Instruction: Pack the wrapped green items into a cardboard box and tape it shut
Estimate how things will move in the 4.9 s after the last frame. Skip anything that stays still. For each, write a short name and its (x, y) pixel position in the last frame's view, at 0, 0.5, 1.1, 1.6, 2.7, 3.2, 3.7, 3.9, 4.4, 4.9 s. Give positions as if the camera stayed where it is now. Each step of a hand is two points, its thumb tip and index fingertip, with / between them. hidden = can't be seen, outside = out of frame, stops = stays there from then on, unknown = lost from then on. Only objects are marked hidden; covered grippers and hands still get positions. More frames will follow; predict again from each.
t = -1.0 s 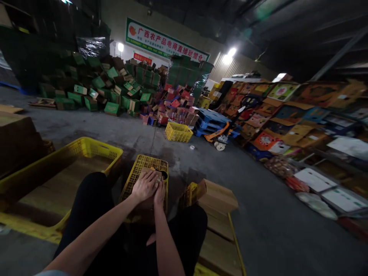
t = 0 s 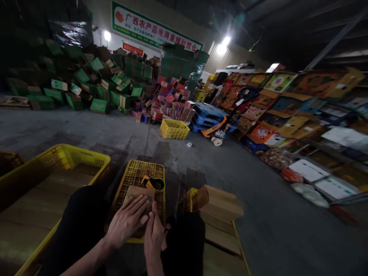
left hand: (147, 215)/(152, 200) (142, 221)/(149, 206) (127, 222)/(132, 206) (128, 219)/(134, 208) (125, 218)/(125, 202) (123, 218)/(121, 202) (123, 218)/(121, 202) (124, 217)/(124, 200) (126, 215)/(130, 199) (135, 208)/(140, 196)
right hand: (152, 213)/(155, 201) (145, 229)/(150, 213) (147, 226)/(152, 212) (147, 227)/(150, 213) (128, 223)/(133, 207) (127, 213)/(124, 203) (121, 210)/(125, 194) (122, 207)/(126, 193) (138, 212)/(140, 199) (151, 216)/(156, 201)

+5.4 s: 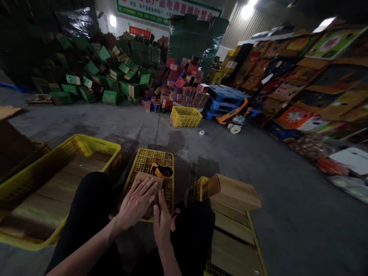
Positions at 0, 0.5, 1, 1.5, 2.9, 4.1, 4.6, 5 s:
taped brown cardboard box: (146, 193) (147, 193) (146, 193) (145, 193) (130, 193) (105, 137) (104, 142) (100, 150)
left hand: (151, 197)/(159, 183) (152, 195)/(160, 182) (152, 195)/(159, 182) (151, 195)/(159, 182) (126, 190)/(122, 172) (78, 129)/(77, 120) (86, 131)/(81, 128) (84, 137)/(80, 135)
right hand: (156, 206)/(161, 191) (161, 204)/(162, 191) (165, 202)/(162, 191) (163, 206)/(161, 193) (151, 201)/(149, 200) (114, 140)/(118, 138) unknown

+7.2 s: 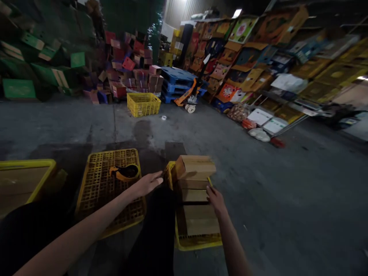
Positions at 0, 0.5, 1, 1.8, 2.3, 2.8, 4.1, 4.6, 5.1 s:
brown cardboard box with open flaps: (195, 167) (200, 164) (194, 160) (97, 209) (99, 206) (99, 208) (95, 207) (102, 202) (108, 196)
left hand: (164, 179)/(166, 172) (190, 163)/(189, 166) (178, 155)/(175, 157) (74, 210)/(81, 205) (70, 206)/(77, 219) (75, 225)/(80, 206) (89, 235)/(85, 201) unknown

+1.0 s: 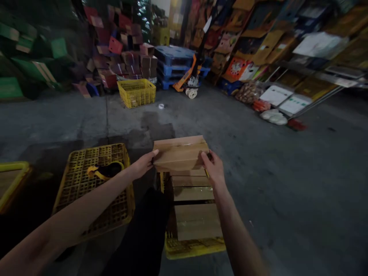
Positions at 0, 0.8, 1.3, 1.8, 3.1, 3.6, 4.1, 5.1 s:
brown cardboard box with open flaps: (180, 154) (28, 230) (47, 220) (43, 224) (41, 222) (55, 213) (68, 204) (55, 215)
left hand: (158, 150)/(160, 151) (10, 228)/(37, 215) (10, 222)/(29, 233) (18, 244)/(43, 214) (49, 249)/(50, 207) unknown

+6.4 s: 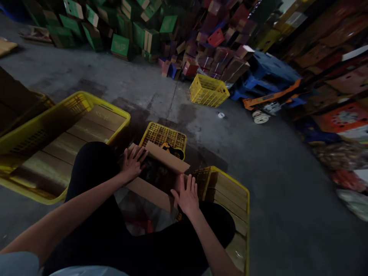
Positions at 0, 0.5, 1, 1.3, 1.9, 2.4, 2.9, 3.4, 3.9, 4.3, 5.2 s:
brown cardboard box with open flaps: (157, 176) (157, 177) (158, 173) (159, 171) (161, 170) stops
plastic-wrapped green item: hidden hidden hidden hidden hidden (168, 166) (165, 163) (167, 165) (172, 167) (176, 171) (177, 170)
left hand: (145, 163)/(148, 152) (145, 164)/(148, 152) (144, 162)/(147, 151) (146, 160)/(149, 149) (153, 162)/(154, 155) (160, 164)/(165, 157) (164, 165)/(166, 158) (165, 155)/(166, 159) (165, 158)/(167, 159) (160, 175)/(165, 171) (161, 175)/(164, 172)
right hand: (172, 189)/(182, 173) (173, 190)/(184, 176) (175, 182)/(184, 170) (177, 180)/(185, 168) (169, 171)/(167, 160) (174, 169)/(169, 167) (172, 168)/(171, 162) (175, 166)/(173, 163) (171, 168)/(172, 160) (179, 168)/(178, 164) (178, 170)/(178, 163)

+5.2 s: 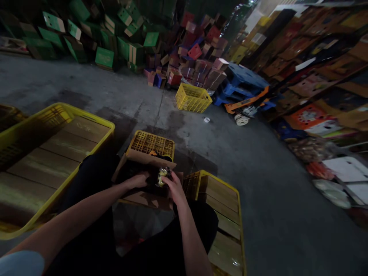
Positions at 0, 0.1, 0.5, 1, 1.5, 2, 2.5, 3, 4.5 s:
left hand: (147, 184)/(151, 181) (148, 183)/(152, 180) (150, 165)/(151, 164) (151, 172)/(154, 170) (152, 174)/(155, 170) (149, 174)/(152, 169) (146, 177)/(151, 173) (141, 179)/(145, 180) (146, 180)/(147, 178)

